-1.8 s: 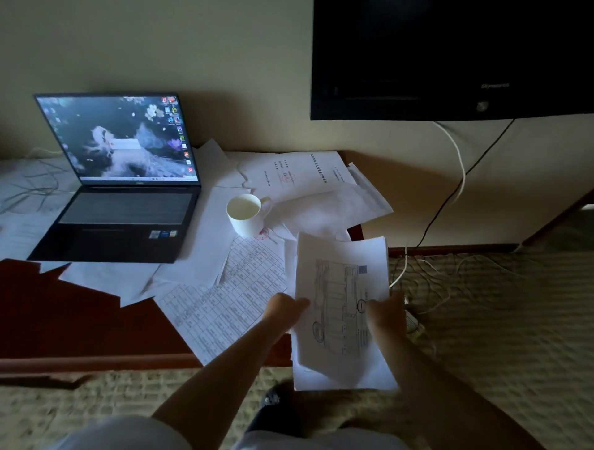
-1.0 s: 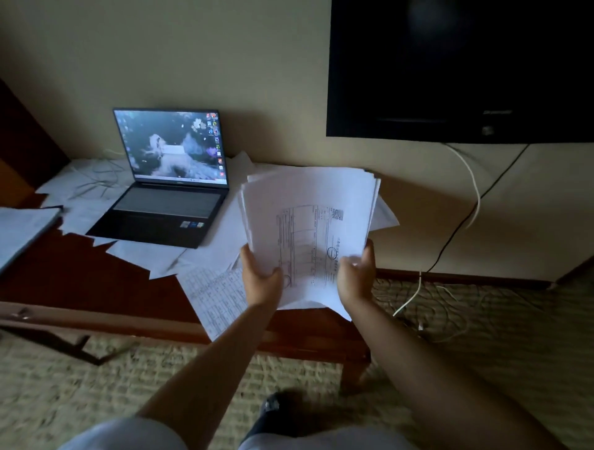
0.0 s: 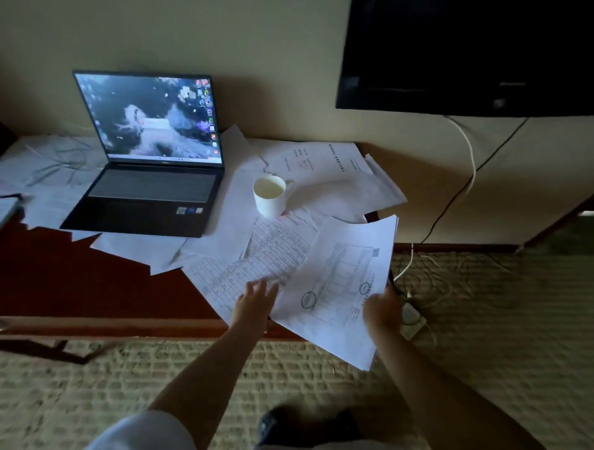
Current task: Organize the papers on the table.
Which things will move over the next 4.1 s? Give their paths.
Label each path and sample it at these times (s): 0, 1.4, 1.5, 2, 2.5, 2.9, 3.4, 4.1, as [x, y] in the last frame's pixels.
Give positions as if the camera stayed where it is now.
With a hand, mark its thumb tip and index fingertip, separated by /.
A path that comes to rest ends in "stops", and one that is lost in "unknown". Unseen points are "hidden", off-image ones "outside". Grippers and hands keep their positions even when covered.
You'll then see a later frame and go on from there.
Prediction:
stack of white papers: [339, 286] [309, 295] [311, 294] [298, 283] [286, 278] [284, 263] [298, 271] [295, 244]
sheet with printed table: [249, 264] [253, 282] [254, 282] [279, 277] [270, 256] [278, 251] [292, 260] [280, 248]
white mug: [270, 196] [270, 196] [270, 196] [270, 196] [272, 203] [263, 194] [250, 202] [247, 203]
left hand: [260, 317]/[273, 281] [279, 308]/[288, 294] [283, 314]/[291, 299] [277, 265]/[274, 253] [289, 221]/[262, 199] [280, 204]/[252, 188] [267, 214]/[228, 196] [265, 222]/[255, 212]
right hand: [376, 297]/[375, 285] [326, 277]/[321, 275] [330, 274]/[324, 272] [313, 271]/[319, 257] [315, 253]/[318, 247] [317, 246]/[313, 241] [340, 254]/[340, 243] [342, 239]/[346, 227]

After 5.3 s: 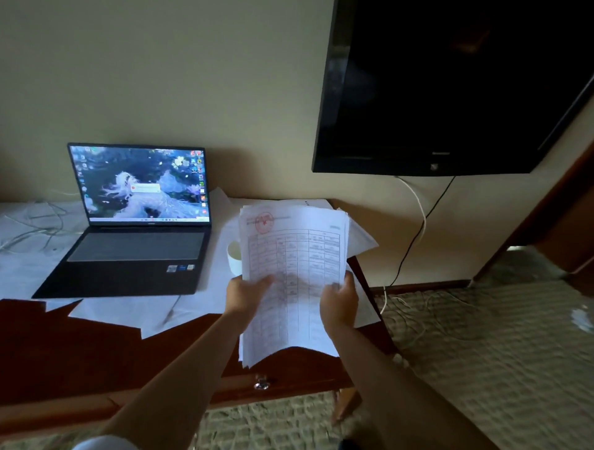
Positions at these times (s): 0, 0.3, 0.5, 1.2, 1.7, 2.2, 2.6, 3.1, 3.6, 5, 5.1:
stack of white papers: [293, 281] [311, 269] [329, 269] [310, 334] [304, 336] [318, 346] [327, 345] [338, 348] [349, 351] [325, 273] [323, 272]
sheet with printed table: [293, 281] [311, 269] [329, 269] [310, 334] [304, 336] [318, 346] [327, 345] hidden hidden hidden hidden
sheet with a strip of photos: [365, 304] [365, 304] [358, 302] [334, 296] [332, 287] [376, 274] [404, 268] [373, 300] [342, 332] [317, 275] [316, 274]
left hand: [273, 277]/[265, 282] [295, 268]/[287, 270] [305, 281]/[299, 286] [287, 337]/[280, 347] [277, 350]/[274, 347] [288, 358]/[286, 345] [295, 360]/[296, 345] unknown
right hand: [333, 289]/[334, 270] [343, 279]/[342, 263] [361, 282]/[356, 262] [356, 306]/[360, 299] [373, 292]/[370, 292] [437, 277]/[429, 273] [472, 285]/[459, 283] unknown

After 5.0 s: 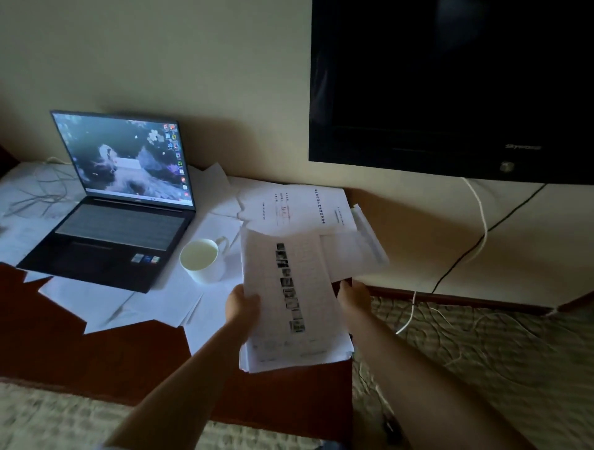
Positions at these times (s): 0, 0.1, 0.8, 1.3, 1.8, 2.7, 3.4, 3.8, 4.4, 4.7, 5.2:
stack of white papers: [292, 302] [292, 298] [293, 287] [292, 304] [296, 324] [286, 305] [288, 303] [290, 323] [283, 284] [269, 245] [264, 295]
sheet with a strip of photos: [291, 297] [292, 293] [292, 282] [288, 296] hidden hidden hidden hidden hidden hidden hidden
mostly blank sheet with a gray printed band: [353, 251] [353, 251] [365, 230] [293, 213] [304, 312] [286, 305] [289, 306] [286, 356] hidden hidden hidden
title page with red stamp and signature: [295, 208] [295, 208] [295, 208] [295, 208] [295, 208] [295, 208] [305, 205] [308, 280] [286, 286] [273, 244] [273, 287]
left hand: [254, 297]/[256, 292] [254, 296]/[257, 290] [254, 288]/[260, 284] [248, 299]/[254, 287] [235, 291]/[252, 307] [253, 282]/[251, 291] [263, 291]/[253, 277] [241, 261]/[252, 269] [255, 275]/[249, 262] [240, 248]/[228, 241] [239, 286]/[218, 276]
right hand: [345, 278]/[344, 287] [343, 277]/[345, 290] [380, 249]/[389, 236] [332, 242]/[332, 244] [351, 283]/[358, 258] [319, 239]/[321, 233] [320, 224]/[316, 228] [338, 251]/[337, 253] [326, 265]/[322, 266] [321, 256]/[316, 240] [313, 282]/[334, 245]

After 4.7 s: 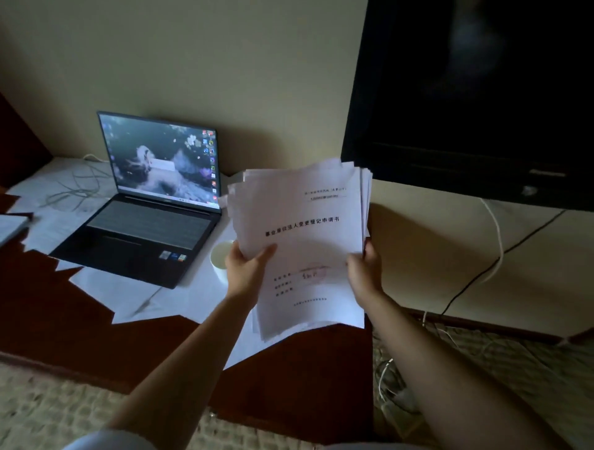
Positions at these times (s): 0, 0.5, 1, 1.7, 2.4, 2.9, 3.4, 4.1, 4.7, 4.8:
stack of white papers: [302, 249] [301, 295] [298, 315] [297, 318] [317, 323] [322, 326] [322, 327] [319, 312] [313, 309] [314, 308]
title page with red stamp and signature: [302, 249] [304, 289] [298, 306] [296, 308] [315, 313] [321, 314] [320, 315] [316, 302] [311, 300] [312, 299]
left hand: [276, 249]/[264, 242] [279, 283]/[259, 272] [229, 249]/[240, 253] [239, 231]/[229, 277] [291, 297]/[279, 295] [296, 300]/[278, 289] [263, 260]/[270, 262] [289, 273]/[271, 264] [255, 246]/[263, 245] [250, 248]/[264, 245]
right hand: [350, 263]/[345, 248] [348, 286]/[368, 251] [359, 231]/[367, 236] [328, 254]/[380, 225] [370, 266]/[384, 248] [379, 269]/[390, 259] [406, 250]/[404, 245] [356, 257]/[364, 257] [382, 246]/[370, 242] [383, 236]/[371, 241]

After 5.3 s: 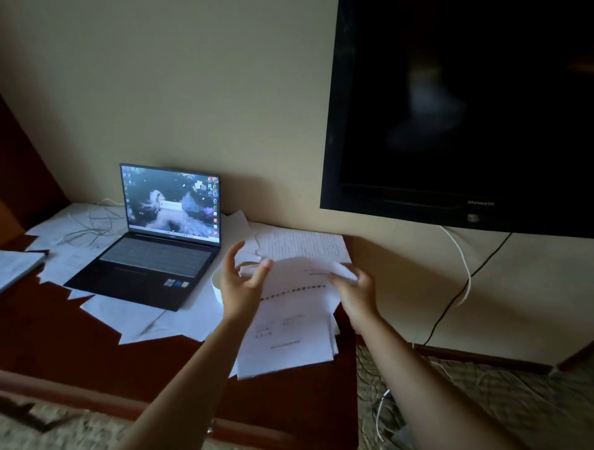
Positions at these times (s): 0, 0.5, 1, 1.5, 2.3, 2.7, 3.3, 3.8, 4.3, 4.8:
stack of white papers: [291, 314] [301, 291] [297, 312] [294, 306] [65, 306] [13, 277] outside outside outside outside
title page with red stamp and signature: [291, 314] [301, 291] [297, 312] [294, 306] [65, 306] [13, 277] outside outside outside outside
left hand: [266, 258]/[250, 244] [274, 276]/[269, 276] [276, 308]/[266, 305] [275, 304]/[266, 306] [15, 309]/[23, 311] outside outside outside outside outside
right hand: [330, 275]/[332, 267] [327, 273]/[328, 266] [313, 296]/[317, 289] [309, 309]/[312, 304] [98, 289]/[96, 288] [42, 263]/[39, 266] outside/[9, 247] outside [2, 280]/[17, 276] [2, 289]/[25, 281]

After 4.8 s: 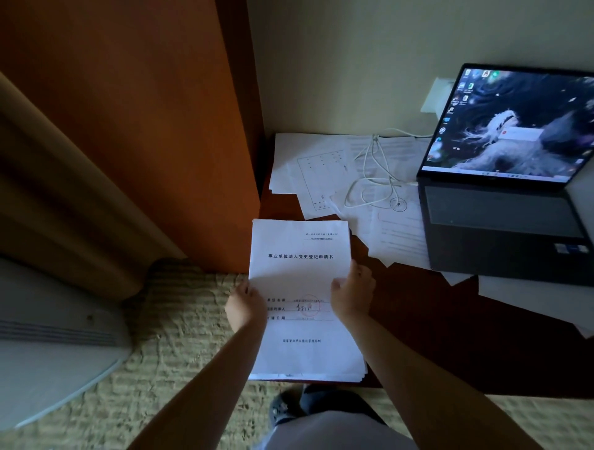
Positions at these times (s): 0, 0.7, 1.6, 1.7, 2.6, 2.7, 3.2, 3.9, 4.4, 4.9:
sheet with two round seals: [399, 232] [399, 232] [399, 232] [399, 232] [406, 229] [407, 231] [411, 248] [380, 269] [390, 292] [424, 347]
left hand: [248, 296]/[260, 294] [247, 311]/[257, 288] [319, 293]/[323, 277] [339, 287]/[347, 274] [395, 237]/[391, 242] [393, 237]/[390, 242] [369, 260]/[372, 256] [330, 286]/[316, 289] [352, 316]/[347, 312] [372, 370]/[376, 368]
right hand: [340, 280]/[353, 264] [339, 297]/[350, 273] [377, 287]/[374, 270] [391, 281]/[385, 265] [421, 241]/[410, 218] [417, 241]/[409, 218] [416, 244]/[403, 207] [417, 243]/[399, 212] [430, 317]/[396, 273] [459, 379]/[458, 383]

